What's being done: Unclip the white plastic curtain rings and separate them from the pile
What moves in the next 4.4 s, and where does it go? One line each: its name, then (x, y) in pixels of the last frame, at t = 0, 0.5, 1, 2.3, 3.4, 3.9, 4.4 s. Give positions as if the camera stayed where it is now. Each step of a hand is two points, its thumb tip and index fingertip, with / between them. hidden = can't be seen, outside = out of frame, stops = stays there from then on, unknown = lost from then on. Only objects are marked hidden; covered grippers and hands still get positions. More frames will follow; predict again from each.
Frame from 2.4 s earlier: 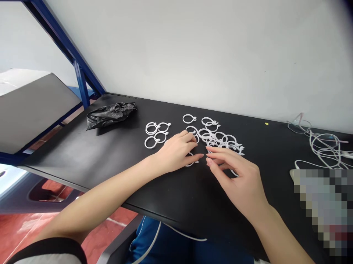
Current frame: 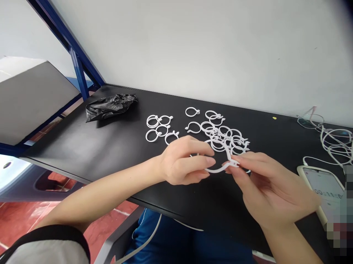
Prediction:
white plastic curtain ring: (216, 156) (206, 162) (205, 162) (204, 161) (204, 162) (204, 158) (204, 158)
left hand: (212, 174)/(214, 165) (229, 194)/(217, 150) (227, 188)/(217, 152) (226, 186)/(215, 152) (228, 183)/(215, 153) stops
right hand: (227, 166)/(234, 160) (222, 167)/(221, 164) (225, 169)/(224, 167) (223, 170)/(230, 166) (223, 171)/(224, 168) (220, 168)/(226, 163) (220, 169)/(227, 162)

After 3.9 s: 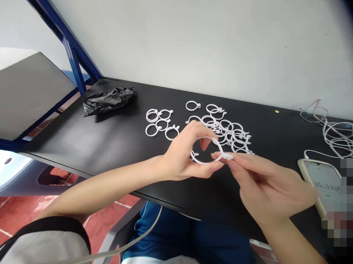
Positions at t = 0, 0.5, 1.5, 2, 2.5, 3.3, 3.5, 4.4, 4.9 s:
white plastic curtain ring: (206, 150) (206, 151) (200, 138) (189, 138) (186, 140) stops
white plastic curtain ring: (195, 121) (195, 121) (195, 121) (195, 121) (195, 121) (207, 111) (219, 104) hidden hidden
left hand: (230, 171)/(218, 145) (229, 173)/(218, 145) (209, 147)/(206, 135) (196, 145)/(193, 136) (189, 127)/(192, 128) (192, 121)/(192, 122) (197, 121)/(195, 122) (220, 146)/(224, 145) (220, 150)/(223, 149)
right hand: (221, 161)/(229, 155) (222, 162)/(230, 154) (232, 144)/(233, 139) (232, 140)/(230, 136) (234, 139)/(231, 135) (233, 139)/(231, 136) (229, 140)/(229, 135) (216, 147)/(217, 135) (222, 146)/(220, 137)

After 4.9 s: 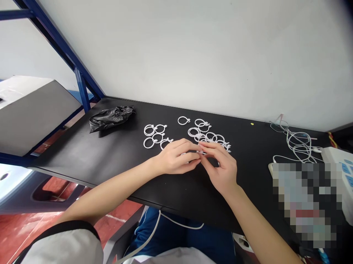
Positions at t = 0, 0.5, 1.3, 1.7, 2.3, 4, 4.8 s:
white plastic curtain ring: (199, 152) (197, 156) hidden (237, 82) (224, 110) (204, 100) (198, 117)
left hand: (200, 159)/(201, 158) (200, 164)/(205, 148) unknown

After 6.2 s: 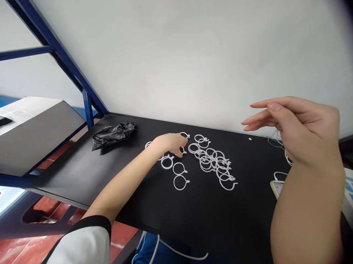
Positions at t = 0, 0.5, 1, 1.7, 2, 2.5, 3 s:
white plastic curtain ring: (184, 136) (184, 136) (182, 138) (217, 138) (215, 139) (219, 144) (217, 150)
left hand: (181, 157)/(183, 149) (183, 142)/(186, 127) (182, 141)/(183, 135) (209, 147)/(220, 130) (209, 151)/(228, 132) (217, 151)/(233, 135) (231, 165)/(232, 143)
right hand: (264, 107)/(254, 107) (279, 120)/(276, 126) (266, 125)/(268, 133) (230, 151)/(236, 140) (237, 148)/(237, 150) (242, 151)/(239, 151) (233, 147)/(240, 150)

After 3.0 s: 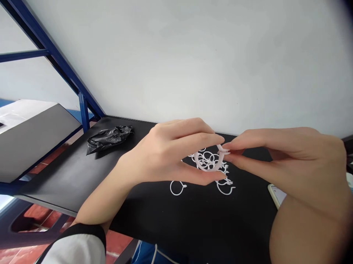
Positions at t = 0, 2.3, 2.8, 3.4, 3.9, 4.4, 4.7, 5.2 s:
white plastic curtain ring: (209, 156) (206, 179) (180, 142) (170, 151) (167, 155) stops
left hand: (223, 172)/(225, 149) (227, 185)/(216, 177) (190, 149)/(182, 144) (173, 160)/(174, 153) (175, 159)/(172, 154) (189, 147)/(184, 139) (197, 144)/(199, 140) (196, 144)/(196, 146)

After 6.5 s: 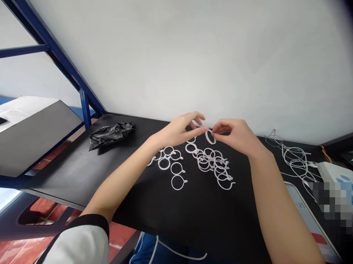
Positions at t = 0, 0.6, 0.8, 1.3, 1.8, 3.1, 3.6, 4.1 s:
white plastic curtain ring: (210, 136) (223, 139) (218, 138) (217, 140) (213, 143) (201, 150) (200, 151) (190, 130)
left hand: (205, 130)/(205, 123) (224, 154)/(242, 127) (221, 152)/(233, 126) (220, 153)/(232, 130) (225, 158)/(232, 131) (235, 158)/(224, 150) (235, 162)/(227, 148) (212, 137)/(196, 127)
right hand: (212, 135)/(214, 136) (234, 149)/(242, 142) (237, 147)/(242, 144) (239, 149)/(245, 152) (238, 154)/(241, 155) unknown

